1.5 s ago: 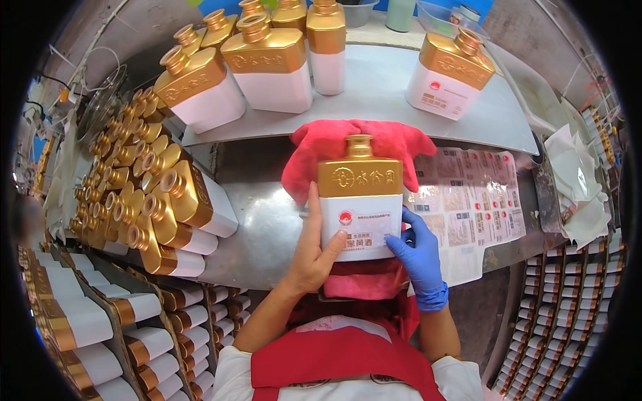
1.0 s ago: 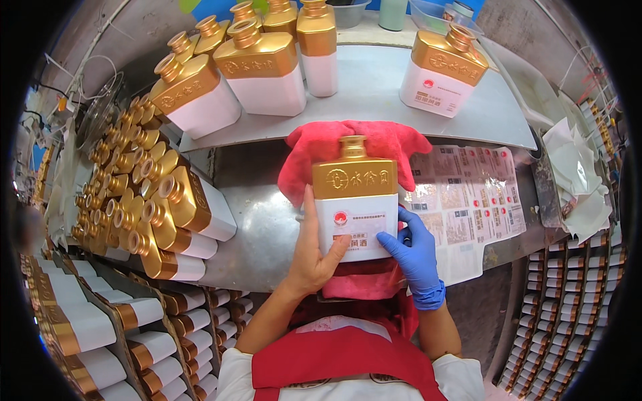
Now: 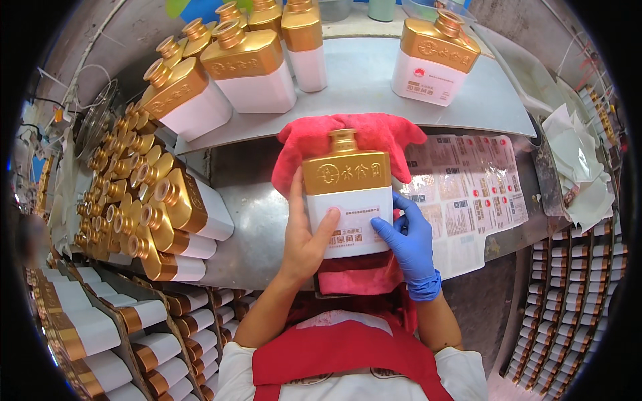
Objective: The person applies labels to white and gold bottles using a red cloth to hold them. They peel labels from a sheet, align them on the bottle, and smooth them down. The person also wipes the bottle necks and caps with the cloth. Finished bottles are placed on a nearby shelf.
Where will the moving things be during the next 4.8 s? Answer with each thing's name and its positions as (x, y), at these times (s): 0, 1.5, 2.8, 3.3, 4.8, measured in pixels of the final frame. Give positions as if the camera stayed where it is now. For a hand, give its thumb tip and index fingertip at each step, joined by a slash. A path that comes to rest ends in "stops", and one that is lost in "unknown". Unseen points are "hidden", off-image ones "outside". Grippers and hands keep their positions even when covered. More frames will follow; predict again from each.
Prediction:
white and gold labeled bottle: (434, 61) (434, 61) (420, 221) (427, 260) (432, 269)
red squeegee card: hidden (482, 178) (495, 267) (455, 325) (453, 298)
left hand: (336, 213)/(306, 170) (318, 217)/(275, 162) (408, 256)/(405, 214) (419, 300)/(420, 251) (423, 301)/(421, 258)
right hand: (373, 224)/(389, 196) (471, 137)/(485, 106) (514, 206)/(469, 219) (475, 307)/(459, 305) (455, 303)/(467, 271)

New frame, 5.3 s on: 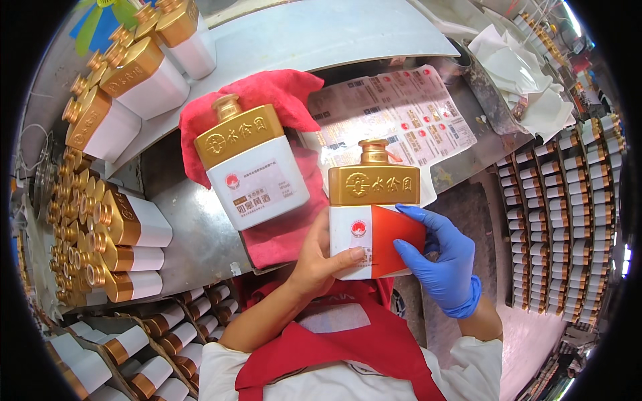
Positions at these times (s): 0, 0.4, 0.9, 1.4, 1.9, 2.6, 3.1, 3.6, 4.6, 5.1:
white and gold labeled bottle: (375, 217) (374, 217) (376, 215) (373, 209) (372, 210) (372, 211) (373, 211) (372, 210) (388, 136) (348, 9)
red squeegee card: (397, 241) (398, 241) (468, 217) (434, 218) (399, 233) (399, 233) (398, 234) (399, 234) (469, 190) (399, 50)
left hand: (362, 251)/(352, 205) (361, 247)/(353, 205) (363, 248)/(357, 204) (358, 240)/(352, 201) (358, 239)/(350, 200) (359, 241)/(351, 201) (359, 241)/(351, 200) (358, 241)/(350, 201) (386, 208)/(351, 116) (271, 235)/(205, 196)
right hand: (400, 246)/(406, 207) (401, 245)/(407, 207) (466, 184)/(448, 181) (436, 232)/(441, 180) (400, 247)/(402, 201) (399, 245)/(399, 199) (398, 249)/(400, 202) (399, 246)/(399, 200) (443, 160)/(429, 105) (379, 14)/(379, 7)

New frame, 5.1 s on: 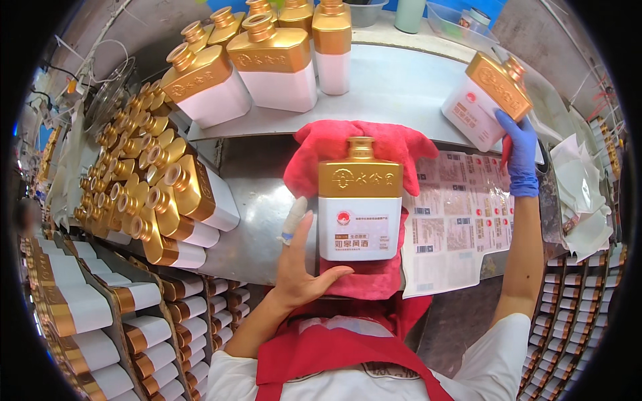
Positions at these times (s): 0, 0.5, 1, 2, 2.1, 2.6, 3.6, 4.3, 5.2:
white and gold labeled bottle: (360, 206) (359, 207) (358, 207) hidden hidden (363, 209) (358, 208) (254, 221) (257, 218)
white and gold labeled bottle: (487, 101) (473, 89) (467, 87) (467, 87) (467, 87) (467, 87) (472, 88) (363, 212) (356, 211)
red squeegee card: (506, 150) (495, 139) (489, 226) (379, 233) (379, 233) (383, 235) (492, 140) (414, 249) (438, 243)
right hand: (504, 113)/(503, 101) (486, 102)/(490, 89) (489, 233)/(481, 212) (380, 244)/(389, 214) (379, 243)/(389, 214) (384, 242)/(393, 207) (489, 98)/(483, 103) (387, 206)/(377, 208) (448, 233)/(438, 220)

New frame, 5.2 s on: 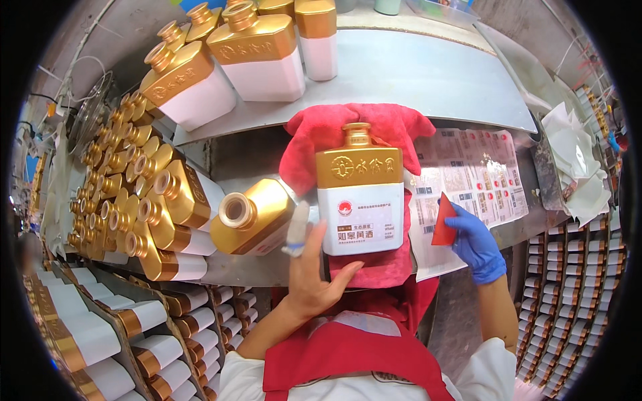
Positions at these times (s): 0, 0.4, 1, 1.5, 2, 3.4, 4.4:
red squeegee card: (444, 222) (429, 224) (388, 218) (387, 219) (387, 219) (384, 217) (427, 189)
left hand: (352, 260)/(320, 222) (355, 254)/(320, 207) (365, 255)/(322, 207) (363, 254)/(322, 207) (364, 255)/(322, 207) (366, 255)/(322, 207) (334, 274)/(307, 248)
right hand: (454, 210)/(442, 199) (427, 232)/(432, 201) (386, 226)/(396, 199) (386, 226)/(397, 200) (385, 225)/(396, 201) (382, 221)/(394, 200) (438, 193)/(428, 157)

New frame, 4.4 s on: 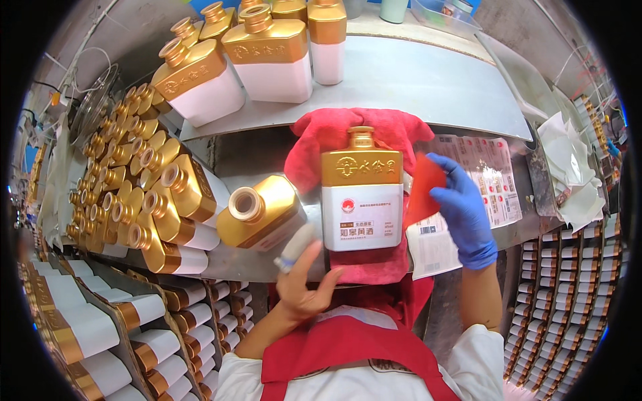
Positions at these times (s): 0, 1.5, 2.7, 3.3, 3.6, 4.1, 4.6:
white and gold labeled bottle: (263, 215) (327, 200) (369, 194) (367, 204) (366, 203) (365, 204) (370, 204)
white and gold labeled bottle: (362, 195) (521, 93) (504, 81) stops
red squeegee card: (425, 189) (542, 110) (423, 256) (408, 273) (428, 259) (426, 216) (391, 223)
left hand: (336, 269)/(312, 242) (313, 178)/(297, 168) (329, 216)/(325, 168) (329, 220)/(324, 173) (324, 218)/(326, 174) (362, 266)/(329, 206) (364, 259)/(333, 205)
right hand: (436, 193)/(427, 160) (537, 74)/(541, 82) (418, 218)/(410, 193) (409, 238)/(405, 211) (419, 225)/(409, 211) (433, 232)/(438, 187) (398, 239)/(400, 202)

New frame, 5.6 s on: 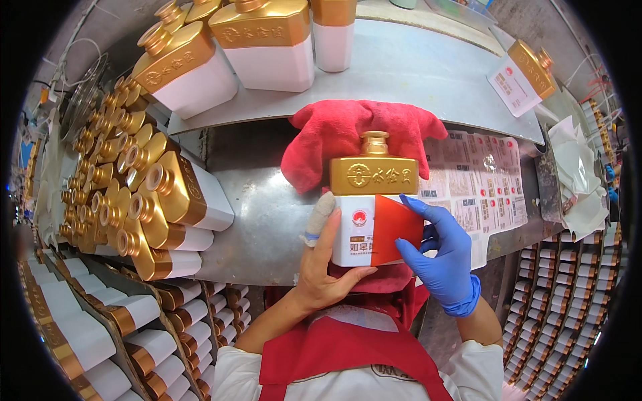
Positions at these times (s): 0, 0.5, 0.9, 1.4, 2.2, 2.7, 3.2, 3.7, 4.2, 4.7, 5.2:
red squeegee card: (397, 230) (396, 229) (409, 230) (447, 258) (432, 268) (423, 274) (404, 286) (411, 281) (418, 276) hidden hidden
left hand: (370, 267)/(335, 208) (367, 269)/(333, 210) (360, 274)/(326, 209) (340, 241)/(324, 189) (348, 236)/(360, 205) (329, 235)/(318, 189) (357, 231)/(321, 182) (348, 232)/(320, 184) (319, 216)/(316, 175) (340, 237)/(357, 212) (347, 240)/(361, 213)
right hand: (403, 244)/(408, 201) (402, 245)/(408, 200) (416, 243)/(422, 198) (449, 230)/(435, 234) (394, 243)/(409, 240) (417, 232)/(413, 239) (389, 257)/(406, 242) (389, 243)/(407, 240) (415, 233)/(416, 237) (399, 241)/(411, 239) (392, 242)/(410, 239)

